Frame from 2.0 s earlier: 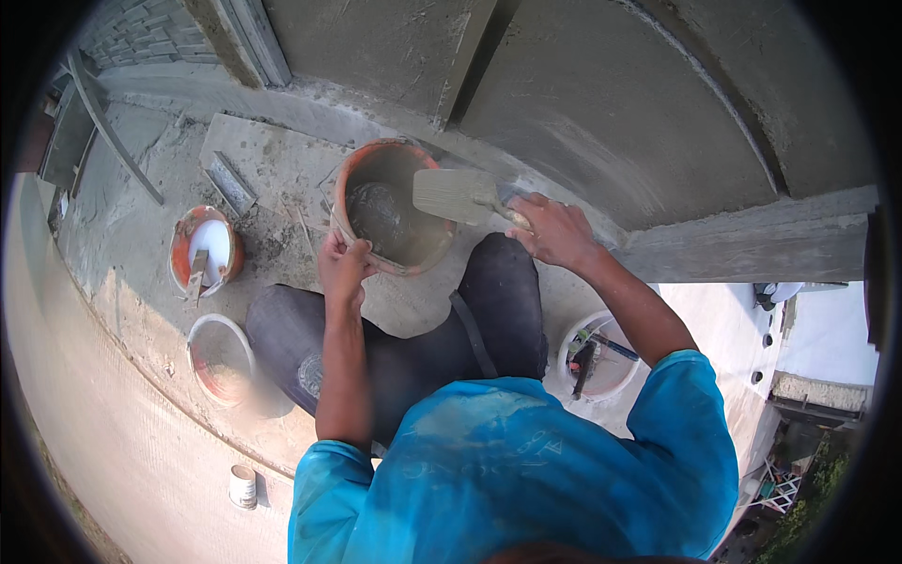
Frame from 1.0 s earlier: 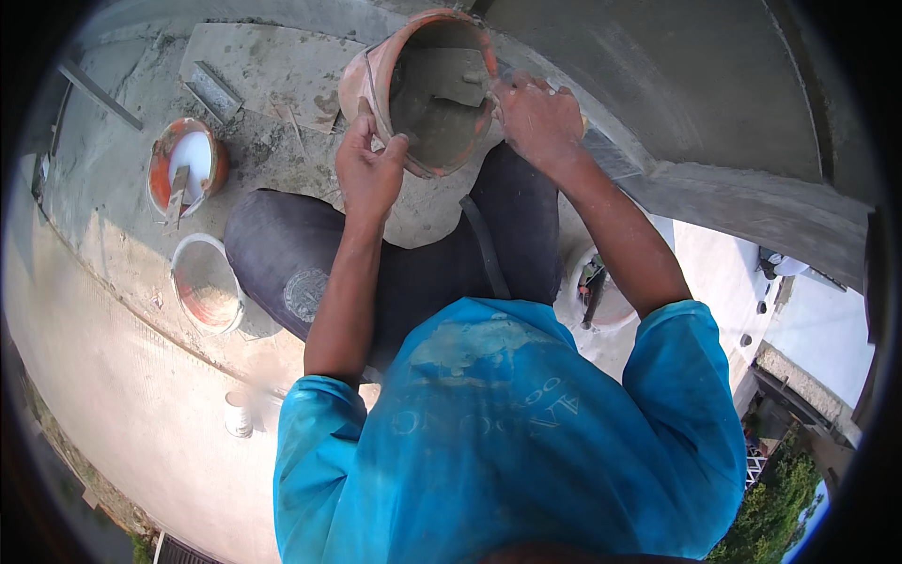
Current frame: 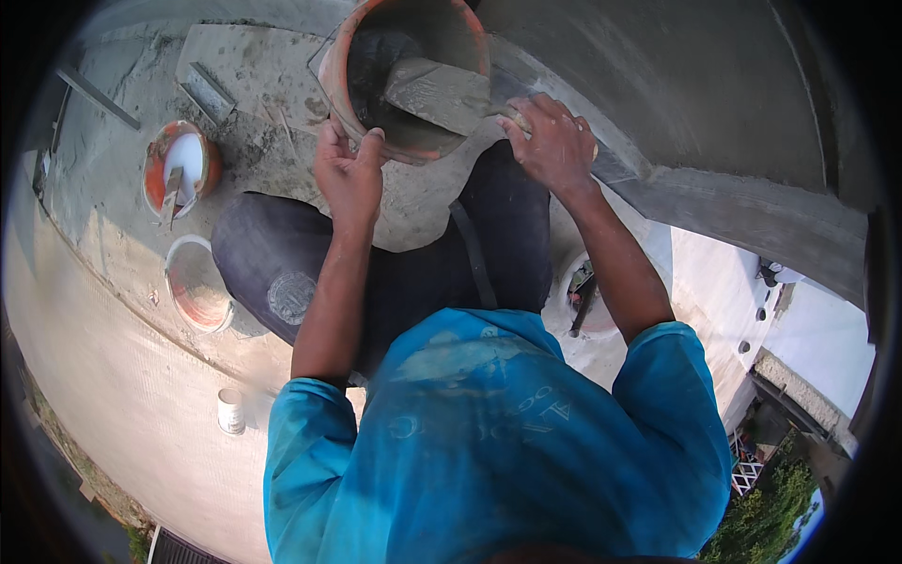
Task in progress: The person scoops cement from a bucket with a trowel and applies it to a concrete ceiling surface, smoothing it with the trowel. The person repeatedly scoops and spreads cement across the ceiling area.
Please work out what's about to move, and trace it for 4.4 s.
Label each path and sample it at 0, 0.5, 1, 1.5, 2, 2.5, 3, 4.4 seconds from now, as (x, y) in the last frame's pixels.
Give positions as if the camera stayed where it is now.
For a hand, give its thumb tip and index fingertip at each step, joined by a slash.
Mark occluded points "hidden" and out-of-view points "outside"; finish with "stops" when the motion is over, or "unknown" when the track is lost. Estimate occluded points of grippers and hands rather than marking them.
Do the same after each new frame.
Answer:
orange cement bucket: (409, 78) (375, 99) (399, 90) (405, 98) (408, 77) (373, 100) (405, 89) (395, 96)
cement trowel with wooden handle: (458, 100) (520, 80) (511, 100) (486, 121) (451, 106) (470, 113) (532, 76) outside
left hand: (376, 133)/(362, 122) (351, 142)/(342, 142) (380, 142)/(372, 125) (386, 150)/(377, 121) (390, 153)/(365, 116) (350, 149)/(340, 141) (376, 144)/(365, 127) (363, 152)/(351, 143)
right hand: (504, 122)/(517, 106) (554, 82)/(556, 86) (572, 113)/(583, 95) (546, 131)/(552, 112) (497, 128)/(504, 111) (548, 117)/(552, 105) (610, 100)/(618, 78) (732, 18)/(725, 13)

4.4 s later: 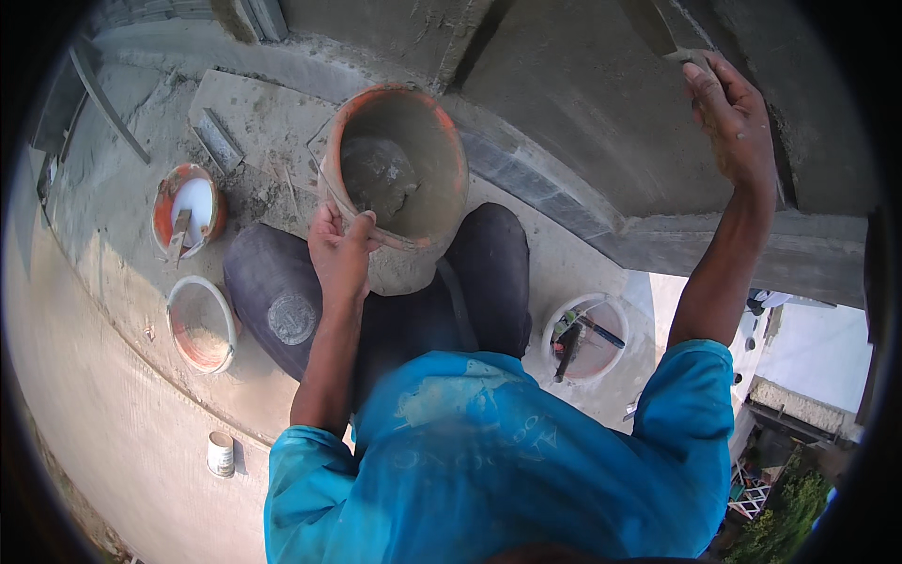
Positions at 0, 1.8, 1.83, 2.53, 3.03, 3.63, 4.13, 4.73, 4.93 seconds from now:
orange cement bucket: (395, 166) (406, 156) (407, 156) (386, 180) (390, 175) (409, 171) (407, 173) (380, 142) (353, 132)
cement trowel with wooden handle: (676, 35) (540, 92) (539, 93) (466, 98) (495, 46) (502, 47) outside (454, 167) (491, 202)
left hand: (366, 215)/(356, 206) (371, 210)/(359, 198) (371, 210)/(359, 199) (355, 220)/(344, 216) (353, 216)/(337, 222) (365, 213)/(346, 214) (363, 214)/(349, 210) (325, 189)/(312, 186) (307, 182)/(292, 182)
right hand: (675, 77)/(673, 71) (613, 133)/(627, 115) (599, 139)/(615, 121) (491, 132)/(506, 117) (522, 97)/(541, 84) (523, 96)/(543, 80) (580, 63)/(598, 52) (499, 222)/(506, 201) (535, 252)/(538, 229)

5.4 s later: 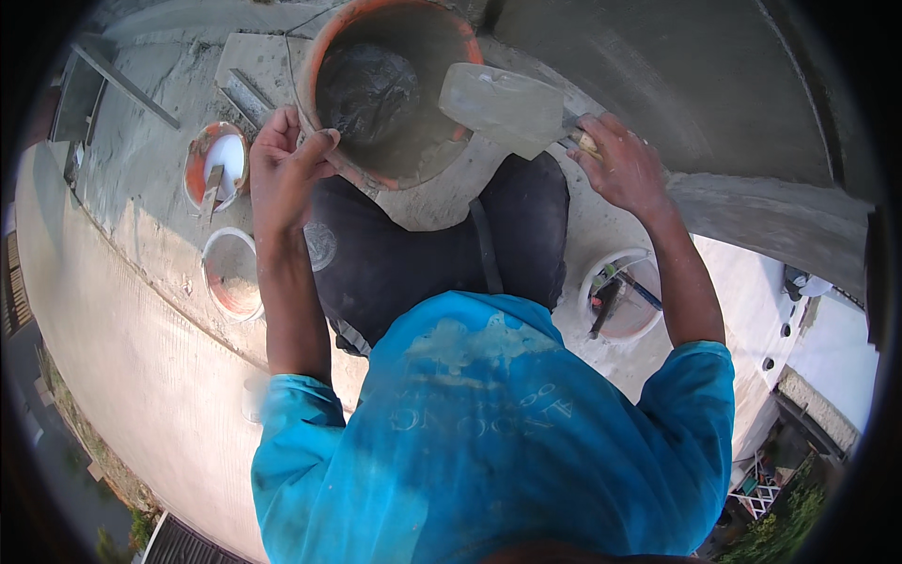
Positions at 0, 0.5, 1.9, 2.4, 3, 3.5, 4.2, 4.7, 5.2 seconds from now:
orange cement bucket: (390, 89) (416, 100) (385, 103) (388, 101) (393, 101) (388, 121) (396, 115) (416, 99) (410, 85)
cement trowel with wooden handle: (516, 113) (476, 164) (472, 156) (436, 119) (450, 99) (487, 106) (510, 117) (465, 129) (487, 98)
left hand: (329, 134)/(322, 119) (355, 118)/(352, 103) (388, 172)/(370, 143) (394, 180)/(384, 165) (404, 174)/(389, 153) (383, 163)/(372, 153) (406, 168)/(385, 147) (427, 191)/(416, 175) (400, 145)/(389, 133)
right hand: (579, 152)/(582, 126) (528, 202)/(534, 184) (531, 161)/(544, 148) (484, 134)/(502, 125) (491, 131)/(508, 114) (543, 121)/(550, 110) (571, 130)/(579, 116) (514, 142)/(527, 131) (539, 138)/(552, 122)

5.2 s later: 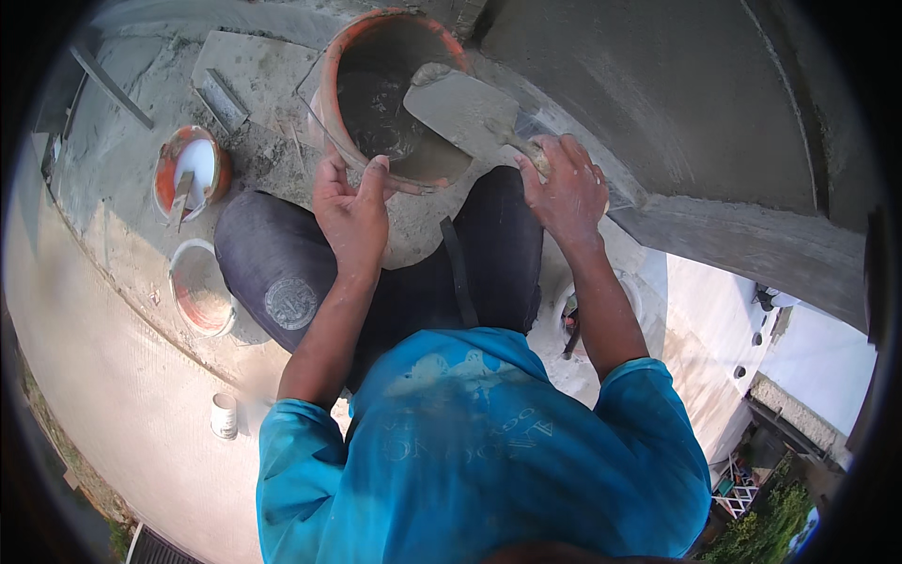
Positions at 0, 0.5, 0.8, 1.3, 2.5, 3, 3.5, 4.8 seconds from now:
orange cement bucket: (395, 100) (356, 113) (358, 109) (355, 110) (373, 110) (385, 111) (376, 104) (341, 118)
cement trowel with wooden handle: (474, 117) (529, 79) (623, 52) (510, 77) (568, 22) outside (448, 133) (474, 74)
left hand: (380, 164)/(369, 151) (346, 155)/(339, 146) (346, 155)/(339, 143) (342, 150)/(334, 138) (354, 152)/(348, 142) (359, 156)/(352, 135) (347, 150)/(335, 147) (321, 166)/(308, 174)
right hand: (525, 161)/(539, 145) (573, 109)/(572, 115) (648, 100)/(655, 100) (541, 106)/(556, 95) (615, 69)/(634, 64) (699, 36)/(723, 40) (484, 161)/(471, 179) (507, 88)/(519, 80)

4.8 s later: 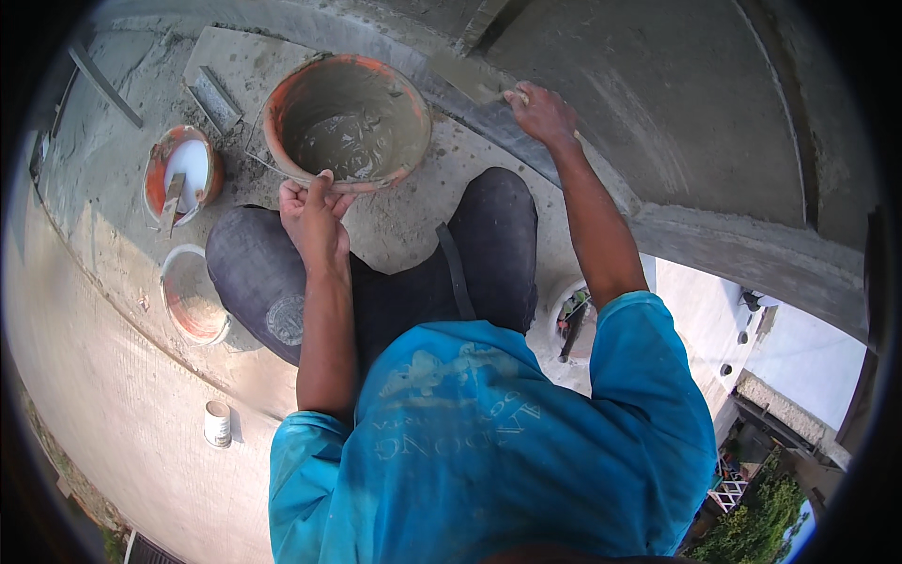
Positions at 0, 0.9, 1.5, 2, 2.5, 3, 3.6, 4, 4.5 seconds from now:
orange cement bucket: (347, 123) (347, 123) (353, 126) (368, 125) (384, 128) (393, 125) (406, 134) (404, 133) (450, 34)
cement trowel with wooden handle: (476, 80) (485, 83) (504, 74) (523, 49) (522, 65) (462, 143) (432, 143) (437, 133) (575, 126)
left hand: (326, 171)/(311, 179) (326, 168)/(315, 175) (333, 173)/(320, 176) (344, 172)/(330, 172) (355, 169)/(345, 161) (373, 177)/(366, 159) (376, 186)/(366, 161) (379, 193)/(373, 168) (350, 219)/(318, 113)
right hand: (510, 96)/(521, 88) (517, 108)/(529, 100) (524, 113)/(538, 103) (547, 94)/(563, 89) (543, 134)/(558, 111) (489, 176)/(503, 172) (456, 188)/(466, 171) (452, 186)/(461, 167) (667, 195)/(664, 167)

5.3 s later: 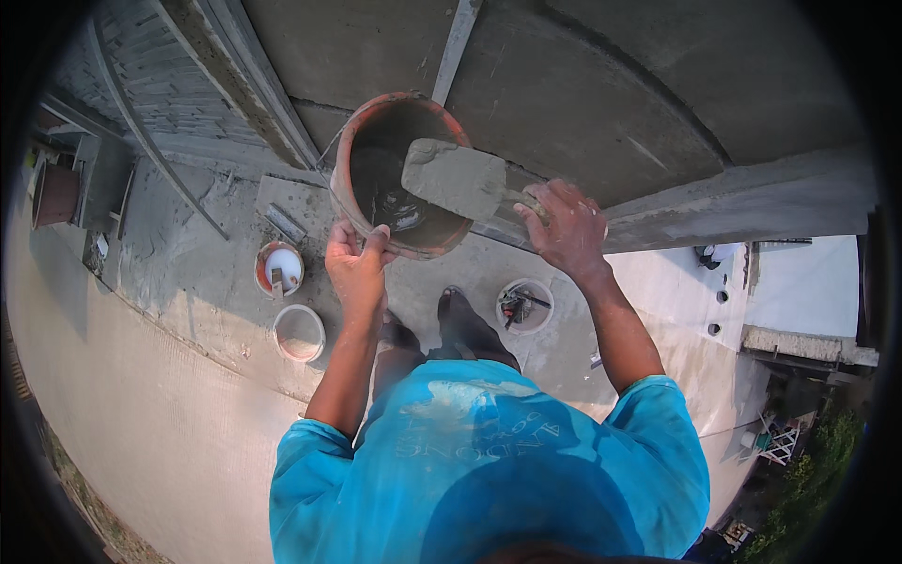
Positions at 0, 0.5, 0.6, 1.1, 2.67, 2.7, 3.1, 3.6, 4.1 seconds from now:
orange cement bucket: (403, 175) (412, 185) (409, 186) (423, 140) (417, 164) (418, 163) (445, 131) (431, 152) (416, 170)
cement trowel with wooden handle: (468, 183) (572, 54) (636, 16) (492, 185) (510, 165) (499, 173) (476, 152) (568, 68) outside
left hand: (381, 229)/(369, 222) (390, 239)/(376, 234) (387, 242)/(373, 235) (429, 227)/(413, 212) (408, 230)/(393, 225) (412, 232)/(396, 224) (448, 239)/(431, 228) (409, 219)/(388, 228) (404, 232)/(384, 236)
right hand: (524, 211)/(533, 194) (642, 75)/(628, 81) (667, 23)/(654, 31) (562, 190)/(565, 172) (583, 157)/(584, 138) (572, 167)/(572, 148) (527, 164)/(532, 147) (657, 108)/(647, 90) (693, 11)/(692, 2)

